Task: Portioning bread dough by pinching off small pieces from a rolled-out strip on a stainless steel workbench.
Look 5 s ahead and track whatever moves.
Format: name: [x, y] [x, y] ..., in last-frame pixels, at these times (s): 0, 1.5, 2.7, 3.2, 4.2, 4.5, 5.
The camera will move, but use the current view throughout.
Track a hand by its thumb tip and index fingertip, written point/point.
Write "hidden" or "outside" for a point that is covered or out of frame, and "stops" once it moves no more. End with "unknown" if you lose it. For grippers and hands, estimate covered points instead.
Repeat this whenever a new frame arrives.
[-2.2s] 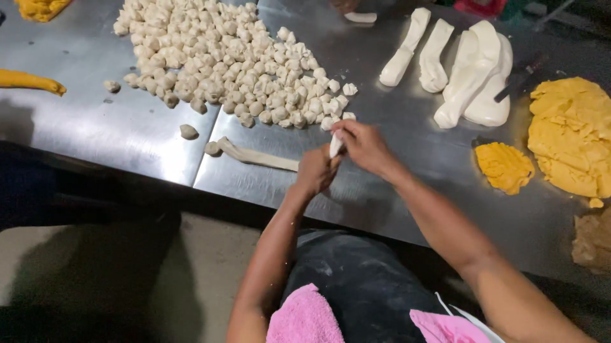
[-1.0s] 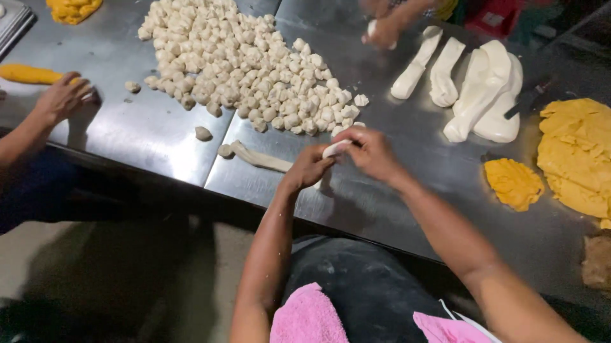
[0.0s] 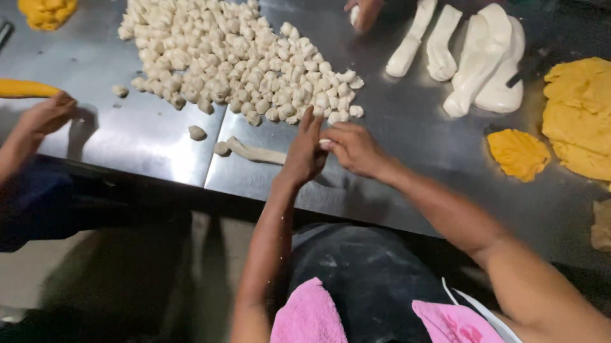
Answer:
white dough strip: [282, 158] [311, 142] [286, 151] [299, 165] [289, 164] [306, 145] [284, 149]
left hand: [324, 144]/[320, 113] [364, 146]/[357, 142] [335, 147]/[330, 143] [295, 143]/[290, 136] [275, 151]/[272, 149] [310, 149]/[310, 120] [329, 144]/[325, 146]
right hand: [327, 146]/[324, 141] [367, 130]/[365, 121] [330, 131]/[326, 124] [309, 186]/[309, 189] [287, 189]/[289, 191] [311, 143]/[307, 137] [329, 126]/[332, 132]

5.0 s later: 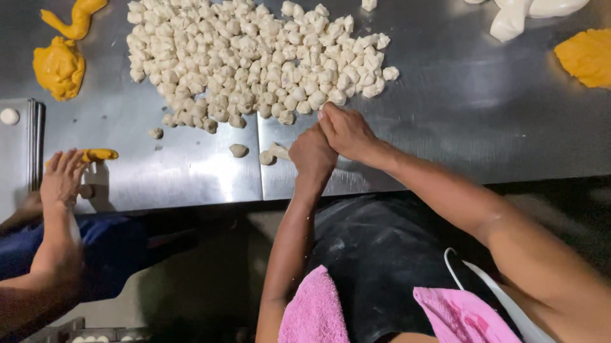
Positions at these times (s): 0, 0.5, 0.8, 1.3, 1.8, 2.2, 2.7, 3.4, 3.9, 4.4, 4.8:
white dough strip: [284, 152] [295, 160] [318, 136] [285, 144] [301, 157] [304, 140] [315, 122] [305, 156] [297, 118] [294, 155] [310, 114]
left hand: [329, 130]/[327, 132] [296, 140]/[283, 154] [321, 134]/[308, 105] [328, 121]/[324, 124] [290, 145]/[279, 149] [304, 140]/[285, 102] [325, 131]/[321, 127] [288, 141]/[277, 116] [318, 124]/[314, 125] [277, 131]/[274, 125] [317, 125]/[320, 126]
right hand: [319, 115]/[326, 119] [305, 182]/[310, 178] [317, 134]/[311, 129] [323, 105]/[327, 108] [297, 210]/[309, 202] [304, 132]/[304, 129] [314, 112]/[314, 105] [301, 136]/[299, 111] [299, 93]/[303, 96] [303, 147]/[305, 139] [313, 102]/[311, 99]

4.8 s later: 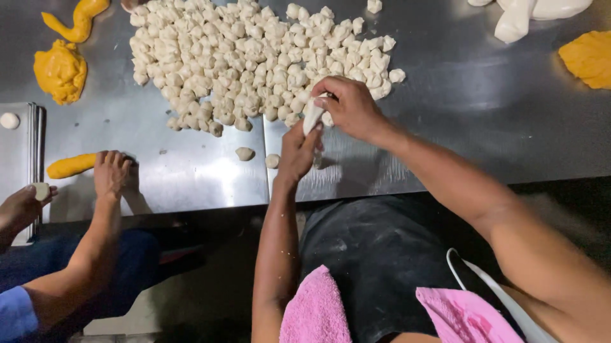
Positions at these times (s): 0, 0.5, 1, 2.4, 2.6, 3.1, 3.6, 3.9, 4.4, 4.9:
white dough strip: [311, 118] [315, 152] [304, 131] [310, 122] [308, 117] [323, 149] [335, 172] [368, 174] [369, 164] [368, 148]
left hand: [319, 129]/[322, 130] [299, 145]/[298, 145] [308, 139]/[307, 117] [322, 129]/[316, 123] [315, 126]/[312, 132] [329, 155]/[321, 143] [326, 193]/[321, 170] [334, 185]/[342, 178] [374, 182]/[366, 156] [357, 161]/[337, 137]
right hand: [314, 106]/[312, 104] [316, 149]/[323, 154] [313, 132]/[306, 123] [303, 124]/[303, 120] [310, 112]/[318, 120] [263, 174]/[262, 170] [344, 182]/[334, 163] [394, 174]/[384, 167] [371, 175]/[377, 148] [387, 154]/[385, 125]

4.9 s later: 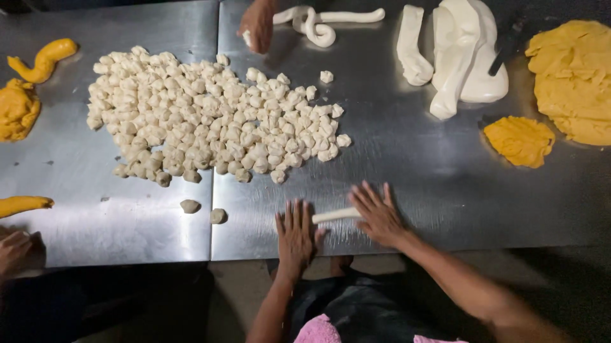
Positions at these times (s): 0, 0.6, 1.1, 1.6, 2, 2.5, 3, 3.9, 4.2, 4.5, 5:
white dough strip: [335, 215] [331, 204] [319, 220] [292, 215] [285, 199] [280, 204] [275, 209] [242, 214] [253, 194] [259, 187] [260, 183]
left hand: [324, 228]/[305, 203] [305, 197]/[282, 176] [331, 227]/[317, 199] [303, 218]/[300, 214] [289, 208]/[289, 210] [264, 233]/[246, 232] [285, 208]/[286, 208] [243, 212]/[228, 188] [265, 201]/[266, 198] [267, 195]/[267, 199] [224, 210]/[224, 223]
right hand: [353, 223]/[351, 194] [350, 193]/[360, 170] [323, 219]/[318, 207] [296, 203]/[290, 197] [287, 198]/[295, 199] [258, 273]/[246, 270] [272, 204]/[270, 197] [243, 217]/[233, 202] [252, 185]/[249, 175] [256, 185]/[264, 188] [234, 277]/[242, 268]

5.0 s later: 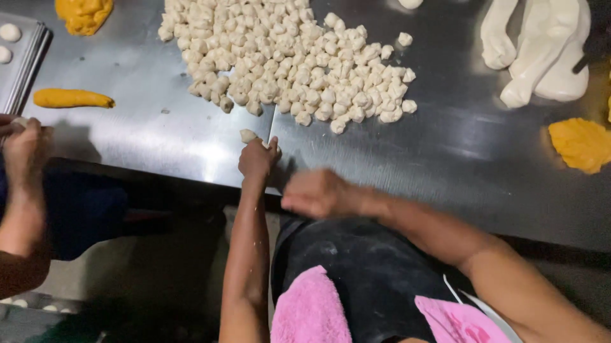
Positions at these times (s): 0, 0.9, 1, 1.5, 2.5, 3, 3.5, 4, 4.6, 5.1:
white dough strip: [329, 114] [329, 109] [328, 124] [322, 146] [280, 152] [329, 136] [337, 155] [290, 185] [337, 175] [424, 199]
left hand: [275, 136]/[271, 149] [328, 115]/[325, 122] [328, 126]/[325, 134] [324, 153]/[313, 116] [285, 150]/[279, 149] [328, 148]/[316, 150] [327, 142]/[326, 146] [305, 179]/[293, 190] [350, 180]/[337, 180] [424, 204]/[430, 199]
right hand: [290, 198]/[297, 193] [331, 102]/[334, 108] [333, 116]/[335, 126] [322, 151]/[317, 139] [300, 189]/[306, 186] [338, 126]/[337, 118] [338, 140]/[343, 155] [315, 150]/[307, 116] [390, 212]/[392, 193] [466, 240]/[473, 222]

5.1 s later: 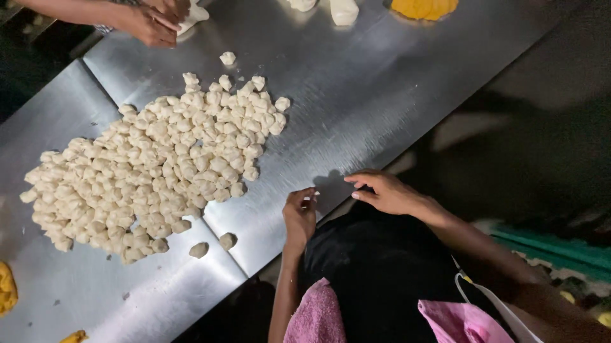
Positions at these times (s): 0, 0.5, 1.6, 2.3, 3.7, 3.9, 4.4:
white dough strip: [310, 195] [344, 157] hidden hidden hidden hidden hidden
small flat orange-yellow dough lump: [424, 7] [424, 7] [424, 7] [389, 28] [310, 129] [313, 136] [311, 141]
left hand: [313, 198]/[313, 191] [343, 160]/[339, 157] [254, 25]/[259, 21] [401, 58]/outside [337, 141]/[301, 123] [319, 137]/[298, 125] [309, 133]/[290, 122]
right hand: [355, 196]/[346, 179] [388, 162]/[378, 148] [421, 148]/[419, 138] [401, 47]/outside [315, 130]/[306, 111] [317, 136]/[309, 119] [307, 128]/[300, 118]

